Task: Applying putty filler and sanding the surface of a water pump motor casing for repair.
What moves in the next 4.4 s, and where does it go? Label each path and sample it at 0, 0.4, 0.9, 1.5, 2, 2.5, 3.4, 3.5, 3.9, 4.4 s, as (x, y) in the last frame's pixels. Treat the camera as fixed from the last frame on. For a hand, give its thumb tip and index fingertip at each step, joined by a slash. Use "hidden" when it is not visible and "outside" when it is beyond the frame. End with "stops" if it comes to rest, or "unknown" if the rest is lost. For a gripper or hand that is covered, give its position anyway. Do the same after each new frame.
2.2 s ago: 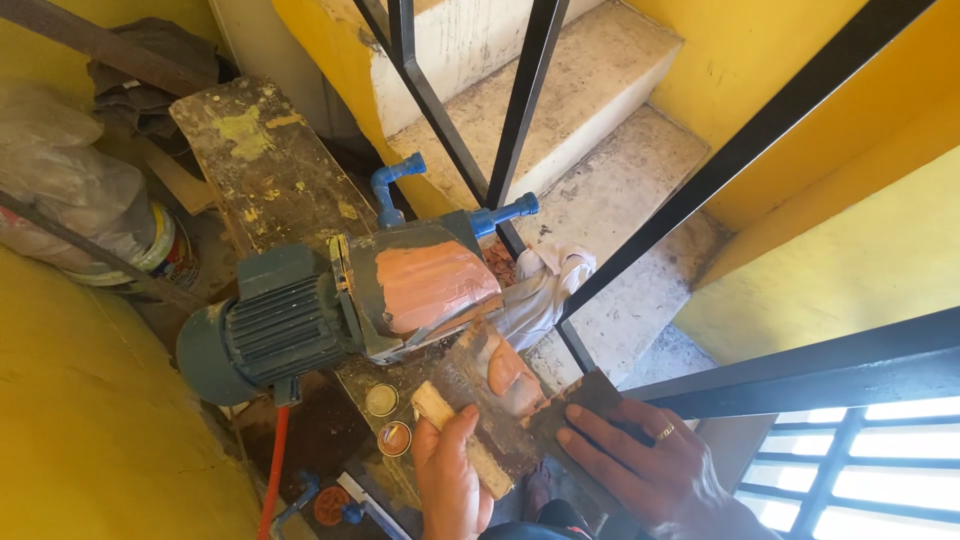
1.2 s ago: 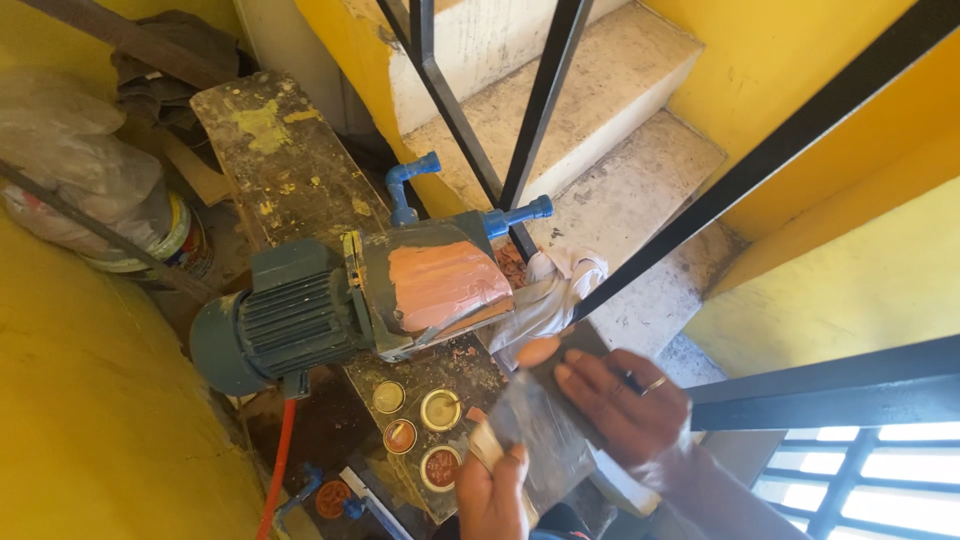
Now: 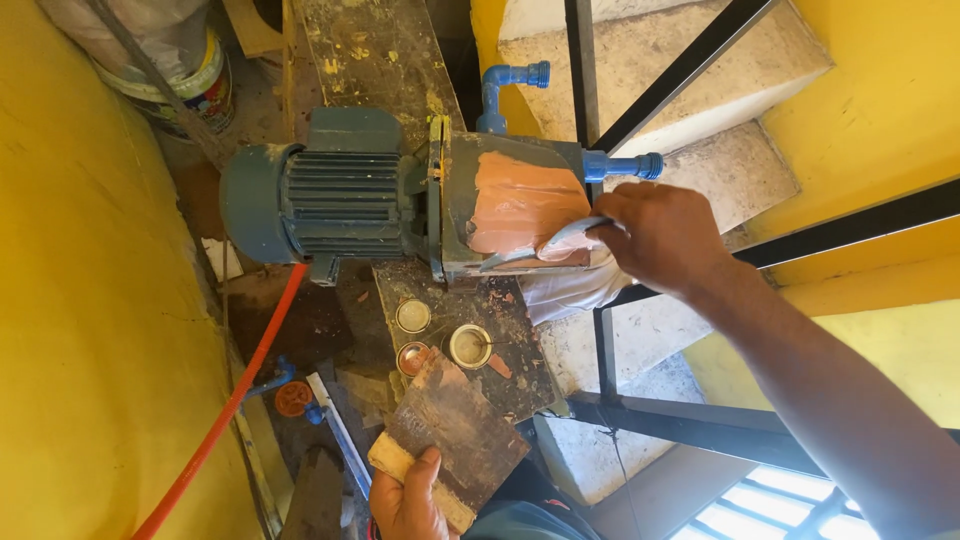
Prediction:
wide scraper with wooden handle: (449, 438) (443, 439) (447, 436) (444, 442) (440, 442) (439, 443) (436, 448) (436, 449) (431, 455) (430, 455)
dark flexible putty spreader: (582, 231) (610, 189) (592, 255) (596, 223) (616, 201) (567, 254) (573, 234) (558, 250) (536, 248) (536, 224)
left hand: (429, 458)/(419, 415) (421, 457)/(410, 422) (426, 453)/(414, 417) (424, 454)/(409, 423) (420, 460)/(405, 428) (420, 460)/(404, 422) (416, 466)/(399, 433) (416, 468)/(403, 431) (410, 475)/(396, 441) (408, 478)/(394, 444)
right hand: (594, 229)/(601, 216) (619, 196)/(626, 185) (623, 259)/(620, 248) (612, 222)/(626, 210) (631, 201)/(641, 192) (595, 262)/(591, 252) (595, 222)/(607, 225) (588, 247)/(588, 244) (550, 254)/(561, 240) (552, 225)/(562, 215)

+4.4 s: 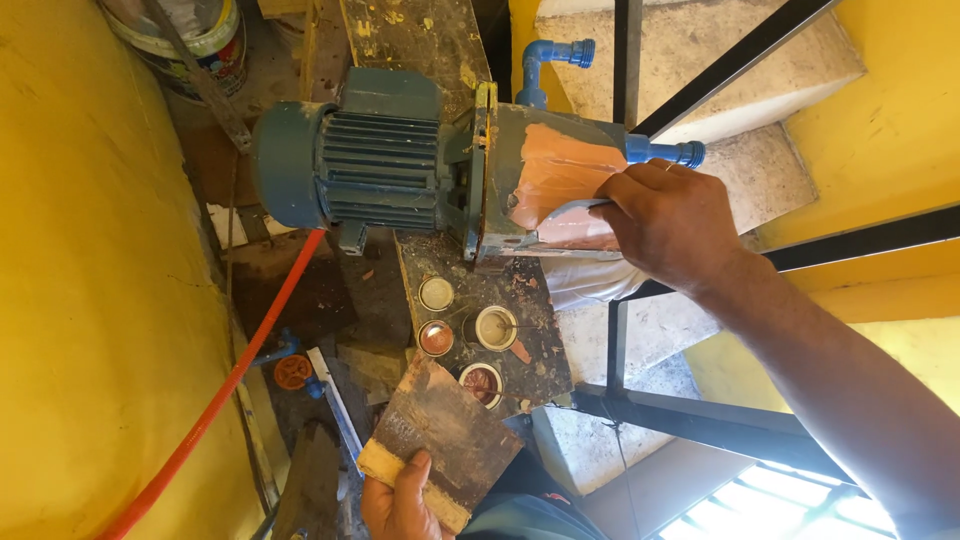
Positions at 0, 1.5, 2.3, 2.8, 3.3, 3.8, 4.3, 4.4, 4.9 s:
wide scraper with wooden handle: (441, 440) (470, 444) (566, 427) (530, 420) (537, 393) (522, 436) (475, 438) (471, 438) (464, 439)
dark flexible putty spreader: (578, 210) (674, 230) (694, 409) (657, 400) (685, 408) (618, 278) (566, 231) (562, 231) (559, 217)
left hand: (419, 461)/(404, 426) (433, 444)/(430, 397) (532, 421)/(553, 398) (490, 412)/(502, 400) (512, 397)/(506, 361) (505, 441)/(493, 394) (455, 442)/(451, 410) (452, 443)/(448, 411) (442, 443)/(438, 407)
right hand: (594, 212)/(607, 202) (671, 234)/(678, 220) (715, 437)/(736, 434) (670, 428)/(682, 421) (692, 459)/(681, 423) (631, 301)/(632, 285) (583, 240)/(580, 225) (579, 242)/(576, 224) (579, 221)/(589, 213)

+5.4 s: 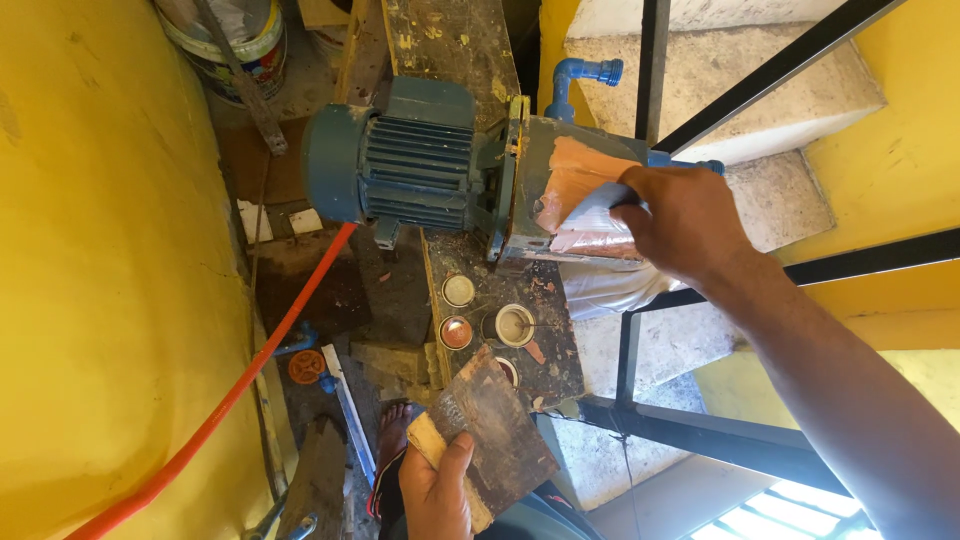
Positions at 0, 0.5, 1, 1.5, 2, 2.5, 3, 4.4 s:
wide scraper with wooden handle: (483, 436) (481, 431) (579, 463) (456, 452) (434, 441) (422, 434) (425, 434) (527, 433)
dark flexible putty spreader: (597, 206) (630, 263) (650, 438) (630, 313) (612, 277) (596, 260) (613, 257) (682, 398)
left hand: (464, 438)/(459, 406) (456, 436)/(453, 407) (538, 446)/(553, 419) (412, 450)/(429, 419) (393, 438)/(404, 403) (380, 432)/(391, 406) (384, 427)/(395, 400) (494, 420)/(505, 394)
right hand: (615, 212)/(621, 199) (643, 276)/(647, 261) (641, 484)/(661, 471) (635, 318)/(645, 305) (634, 288)/(632, 286) (610, 263)/(614, 262) (629, 260)/(638, 253) (695, 395)/(679, 375)

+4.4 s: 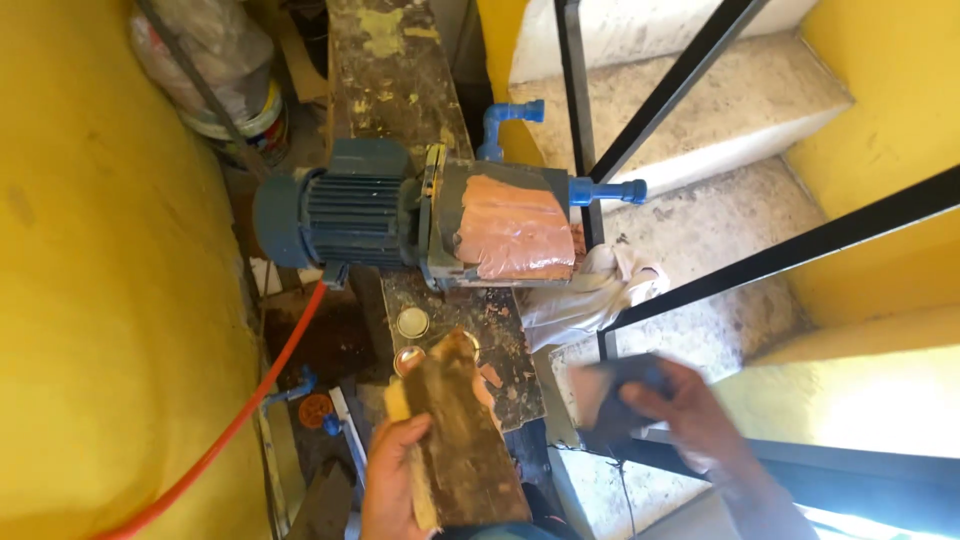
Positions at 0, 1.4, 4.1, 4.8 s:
wide scraper with wooden handle: (454, 435) (441, 464) (471, 454) (468, 396)
dark flexible putty spreader: (618, 396) (581, 189) (625, 357) (589, 359)
left hand: (418, 424)/(436, 400) (405, 459)/(408, 434) (434, 486)/(458, 459) (442, 383)/(454, 356)
right hand: (626, 392)/(617, 374) (589, 190)/(602, 175) (631, 355)/(623, 327) (609, 394)/(590, 370)

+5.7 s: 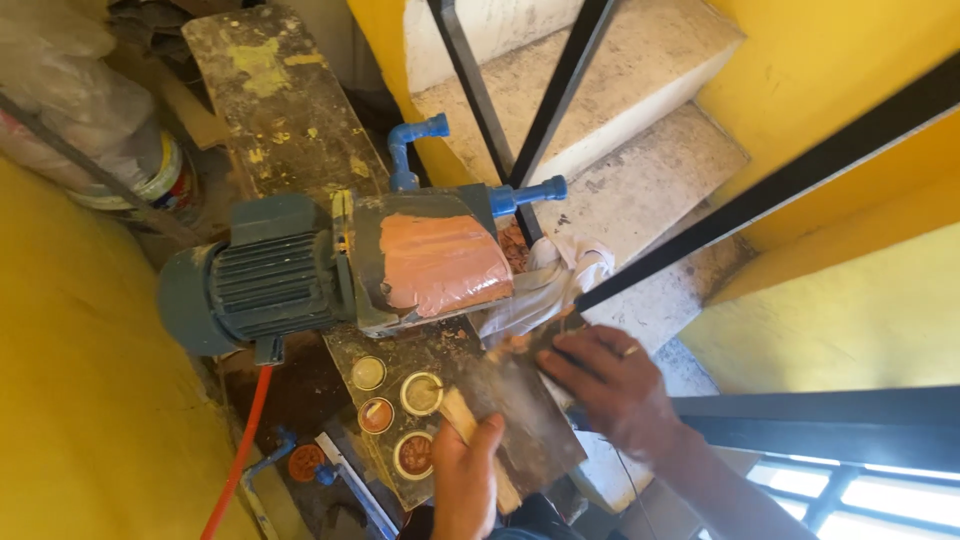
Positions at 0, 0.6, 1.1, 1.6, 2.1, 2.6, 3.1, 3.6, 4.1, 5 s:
wide scraper with wooden handle: (510, 424) (505, 462) (498, 467) (501, 473) (496, 477) stops
dark flexible putty spreader: (547, 342) (543, 257) (527, 251) (538, 251) (515, 263) (516, 251) (543, 256) (536, 234) (530, 255) (528, 187)
left hand: (497, 419)/(494, 392) (485, 463)/(482, 434) (479, 473)/(474, 440) (480, 478)/(473, 446) (477, 482)/(468, 444) (476, 483)/(467, 447) (481, 479)/(471, 446) (480, 484)/(470, 450) (480, 484)/(471, 448) (470, 480)/(467, 449)
right hand: (564, 387)/(543, 356) (550, 257)/(541, 240) (534, 249)/(527, 228) (551, 247)/(546, 231) (530, 260)/(530, 243) (533, 247)/(530, 226) (552, 256)/(547, 237) (551, 234)/(548, 215) (543, 257)/(540, 240) (536, 188)/(544, 179)

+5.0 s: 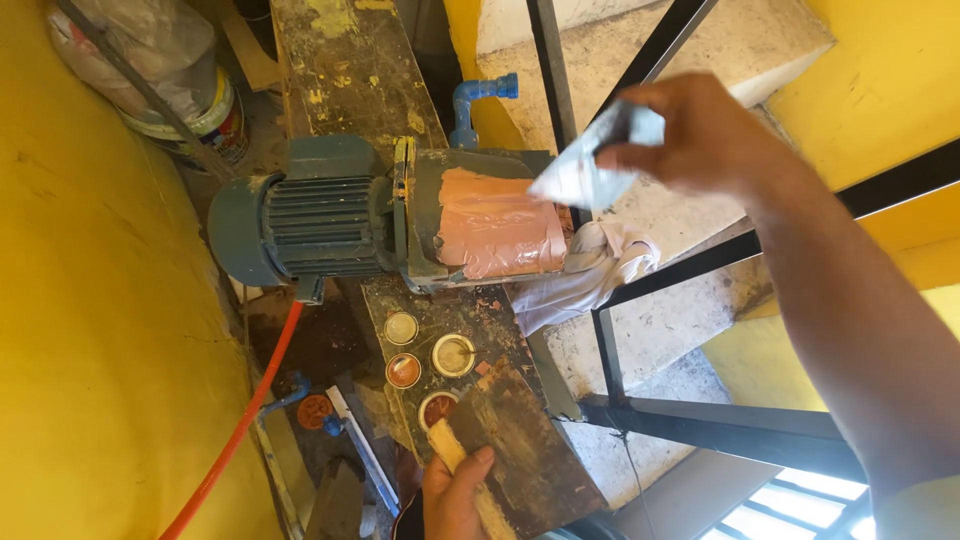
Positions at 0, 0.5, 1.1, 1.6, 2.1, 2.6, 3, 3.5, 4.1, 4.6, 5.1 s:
wide scraper with wooden handle: (510, 457) (523, 461) (421, 450) (354, 431) (353, 443) (356, 449) (365, 448) (378, 446) (394, 442) (416, 445) (552, 439)
dark flexible putty spreader: (594, 162) (605, 410) (594, 363) (525, 275) (514, 260) (529, 255) (543, 250) (569, 244) (594, 235) (621, 228) (658, 313)
left hand: (484, 453)/(483, 423) (490, 452)/(501, 416) (392, 455)/(386, 413) (319, 440)/(318, 405) (319, 455)/(317, 422) (322, 462)/(318, 432) (332, 463)/(327, 433) (347, 462)/(343, 451) (362, 454)/(355, 433) (382, 454)/(374, 426) (516, 429)/(523, 395)
right hand: (604, 164)/(612, 155) (611, 404)/(582, 383) (603, 374)/(605, 355) (525, 293)/(538, 280) (515, 274)/(529, 258) (528, 265)/(540, 251) (542, 262)/(556, 248) (569, 255)/(580, 243) (594, 247)/(606, 237) (621, 243)/(632, 231) (677, 330)/(656, 294)

